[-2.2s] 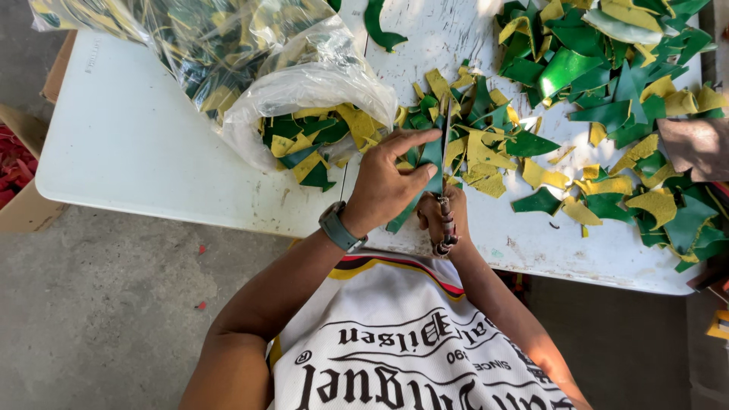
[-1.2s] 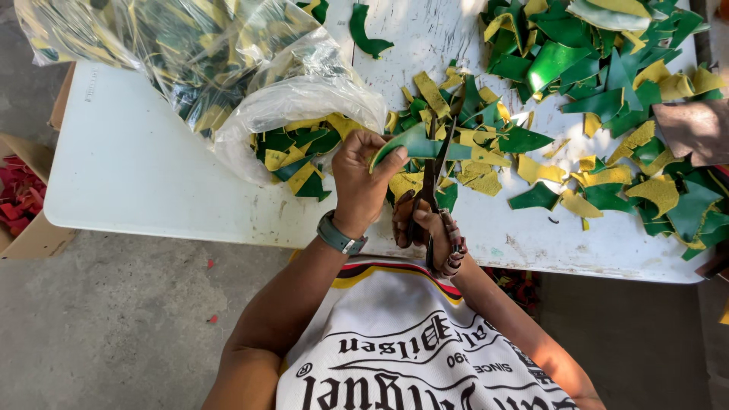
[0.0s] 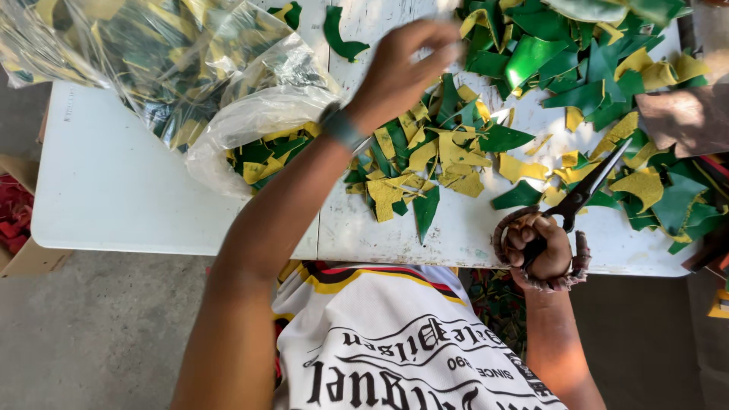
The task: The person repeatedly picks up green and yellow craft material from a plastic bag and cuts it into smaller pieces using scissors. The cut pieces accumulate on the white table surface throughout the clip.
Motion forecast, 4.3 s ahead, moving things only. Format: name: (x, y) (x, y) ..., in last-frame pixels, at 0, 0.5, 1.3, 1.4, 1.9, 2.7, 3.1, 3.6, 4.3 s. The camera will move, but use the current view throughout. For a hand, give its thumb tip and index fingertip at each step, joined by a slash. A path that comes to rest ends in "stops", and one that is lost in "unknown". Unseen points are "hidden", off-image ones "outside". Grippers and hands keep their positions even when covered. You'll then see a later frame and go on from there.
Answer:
large dark scissors with wrapped handles: (569, 205) (551, 198) (556, 189) (557, 189) (562, 191) (512, 194) (461, 185) (456, 183) (481, 162)
narrow pointed green strip: hidden hidden hidden hidden (410, 100) (414, 201) (412, 196) (400, 172) (422, 161)
left hand: (452, 55)/(456, 42) (414, 115)/(419, 112) (443, 102)/(455, 97) (454, 99)/(473, 91) (399, 110)/(394, 93) (400, 201)/(416, 157) (405, 197)/(393, 194) (397, 184)/(393, 152) (384, 149)/(374, 122)
right hand: (545, 218)/(533, 231) (529, 209)/(517, 217) (530, 204)/(519, 220) (530, 203)/(519, 218) (535, 203)/(524, 218) (484, 202)/(480, 217) (413, 215)/(421, 206) (413, 224)/(420, 208) (443, 187)/(458, 178)

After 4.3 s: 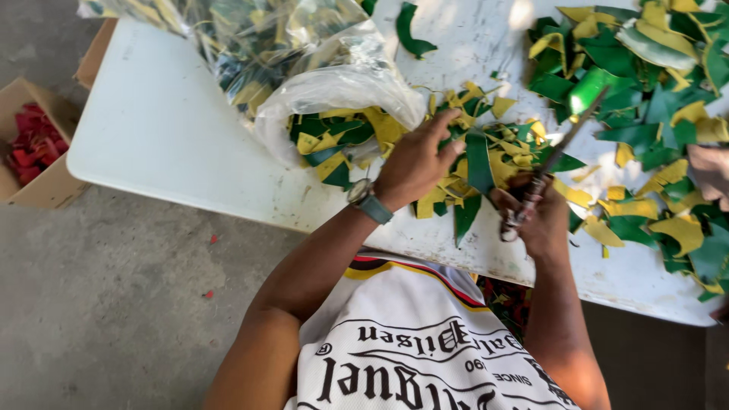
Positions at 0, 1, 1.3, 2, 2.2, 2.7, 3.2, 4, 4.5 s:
large dark scissors with wrapped handles: (541, 177) (559, 200) (559, 198) (558, 201) (556, 204) (560, 201) (555, 207) (560, 205) (560, 200)
narrow pointed green strip: (480, 165) (465, 183) (465, 183) (465, 183) (465, 183) (465, 183) hidden hidden hidden
handful of green and yellow scraps: hidden hidden hidden (362, 126) (367, 135) (408, 136) (426, 185) (407, 185) (407, 185)
broad green scrap with narrow neck: hidden hidden hidden hidden hidden hidden hidden (390, 184) (404, 153)
left hand: (453, 144)/(449, 117) (329, 119)/(335, 99) (396, 124)/(381, 95) (363, 130)/(362, 92) (362, 144)/(367, 114) (408, 153)/(399, 127) (419, 225)/(444, 167) (377, 247)/(382, 226) (406, 185)/(401, 170)
right hand: (497, 193)/(514, 188) (515, 214)/(525, 219) (516, 212)/(526, 215) (515, 213)/(528, 216) (515, 213)/(524, 220) (516, 212)/(524, 221) (515, 213)/(527, 217) stops

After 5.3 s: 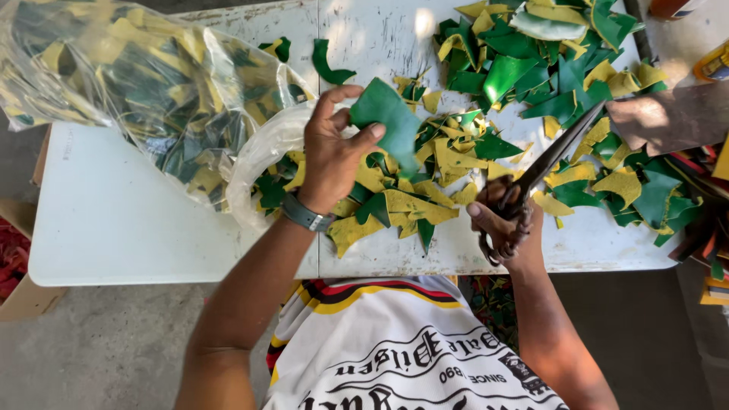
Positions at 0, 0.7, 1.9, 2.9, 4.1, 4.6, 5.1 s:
large dark scissors with wrapped handles: (525, 184) (531, 140) (458, 215) (424, 202) (433, 202) (442, 201) (465, 215)
broad green scrap with narrow neck: (387, 120) (398, 166) (366, 129) (400, 130) (411, 188) (418, 213) (403, 204)
left hand: (379, 130)/(362, 101) (402, 186)/(401, 168) (371, 152)/(362, 118) (402, 158)/(403, 122) (412, 202)/(416, 168) (420, 225)/(425, 194) (409, 209)/(410, 186)
right hand: (470, 206)/(487, 204) (494, 155)/(490, 156) (434, 241)/(434, 244) (408, 222)/(407, 229) (406, 216)/(406, 228) (417, 224)/(407, 233) (446, 229)/(449, 247)

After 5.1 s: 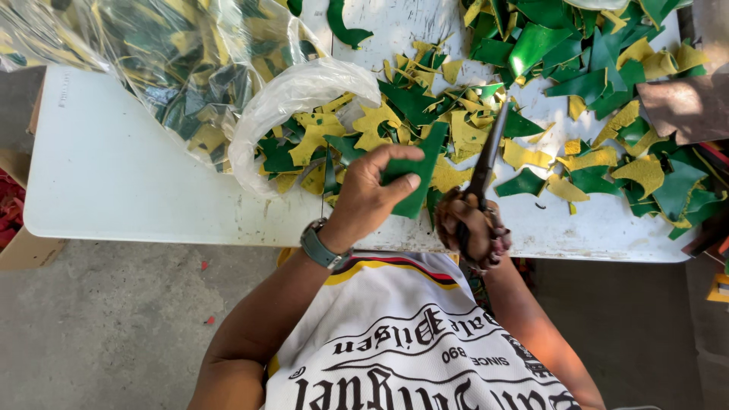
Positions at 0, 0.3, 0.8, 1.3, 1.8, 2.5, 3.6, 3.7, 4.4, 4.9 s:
large dark scissors with wrapped handles: (477, 191) (549, 193) (547, 192) (512, 189) (445, 170) (453, 175) (530, 117) (519, 119) (461, 167) (434, 175)
broad green scrap with narrow neck: (413, 174) (511, 42) (552, 3) stops
long forked green scrap: (409, 102) (416, 104) (422, 106) (429, 57) (425, 70) (425, 57) (421, 147) (418, 179) (392, 78) (409, 73)
left hand: (421, 177)/(424, 153) (500, 32)/(514, 1) (403, 93)/(418, 83) (415, 63)/outside (429, 99)/(430, 51) (429, 97)/(430, 40) (409, 160)/(375, 103) (402, 173)/(369, 109) (401, 106)/(401, 63) (416, 113)/(425, 64)
right hand: (456, 204)/(457, 223) (517, 210)/(509, 229) (523, 207)/(512, 226) (489, 204)/(483, 225) (426, 197)/(414, 196) (436, 201)/(422, 200) (461, 142)/(459, 154) (453, 151)/(459, 162) (454, 177)/(435, 176) (417, 192)/(417, 193)

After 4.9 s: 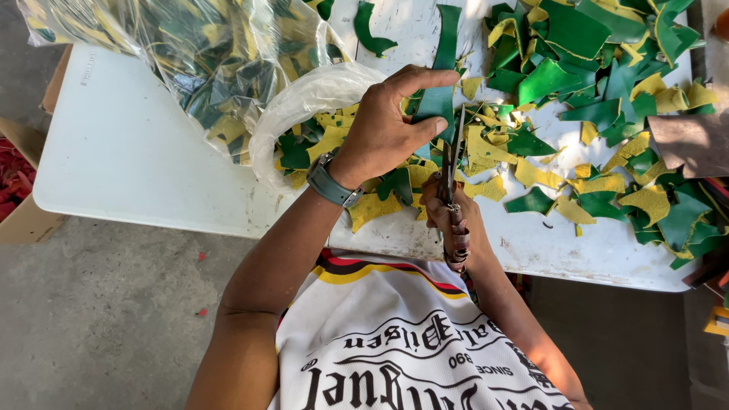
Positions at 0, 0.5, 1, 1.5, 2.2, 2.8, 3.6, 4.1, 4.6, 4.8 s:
large dark scissors with wrapped handles: (449, 186) (446, 187) (443, 187) (447, 186) (462, 184) (452, 187) (458, 190) (542, 211) (537, 216) (520, 203)
long forked green scrap: (439, 85) (442, 95) (442, 108) (447, 126) (454, 156) (439, 179) (432, 198) (580, 21) stops
jagged branching green scrap: hidden hidden hidden hidden hidden hidden hidden hidden (440, 180) (449, 169)
left hand: (441, 124)/(456, 78) (440, 120)/(451, 75) (436, 133)/(449, 94) (438, 146)/(450, 111) (448, 156)/(465, 118) (442, 161)/(449, 119) (429, 169)/(431, 151) (532, 50)/(534, 5) (434, 172)/(441, 166) (428, 169)/(435, 162)
right hand: (430, 200)/(429, 202) (429, 203)/(427, 213) (427, 202)/(420, 211) (427, 199)/(421, 210) (434, 201)/(431, 211) (433, 213)/(432, 206) (439, 201)/(436, 208) (513, 223)/(510, 236) (509, 221)/(506, 231) (499, 212)/(488, 225)

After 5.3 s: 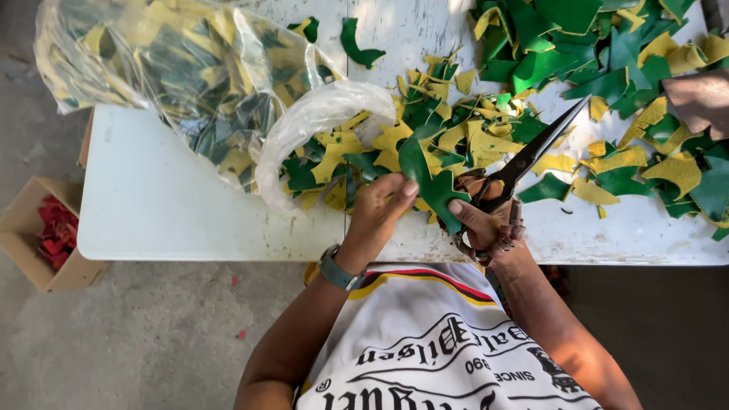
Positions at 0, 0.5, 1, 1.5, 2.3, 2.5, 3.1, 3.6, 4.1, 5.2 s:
large dark scissors with wrapped handles: (508, 177) (504, 174) (505, 176) (555, 154) (591, 149) (608, 165) (468, 200) (463, 197) (522, 165) (445, 190)
jagged branching green scrap: (433, 184) (439, 166) (422, 168) (431, 182) (458, 173) (449, 137) (448, 162) (436, 164) (456, 197) (417, 92)
left hand: (413, 184)/(414, 181) (429, 144)/(419, 141) (408, 146)/(388, 119) (398, 186)/(396, 175) (425, 157)/(422, 142) (409, 137)/(402, 122) (442, 151)/(433, 139) (440, 149)/(429, 140) (446, 199)/(434, 180) (417, 109)/(410, 77)
right hand: (449, 203)/(449, 192) (449, 211)/(453, 208) (455, 214)/(454, 204) (496, 186)/(500, 190) (533, 176)/(549, 171) (550, 184)/(549, 200) (452, 219)/(452, 214) (446, 219)/(444, 231) (472, 192)/(476, 196) (432, 211)/(425, 207)

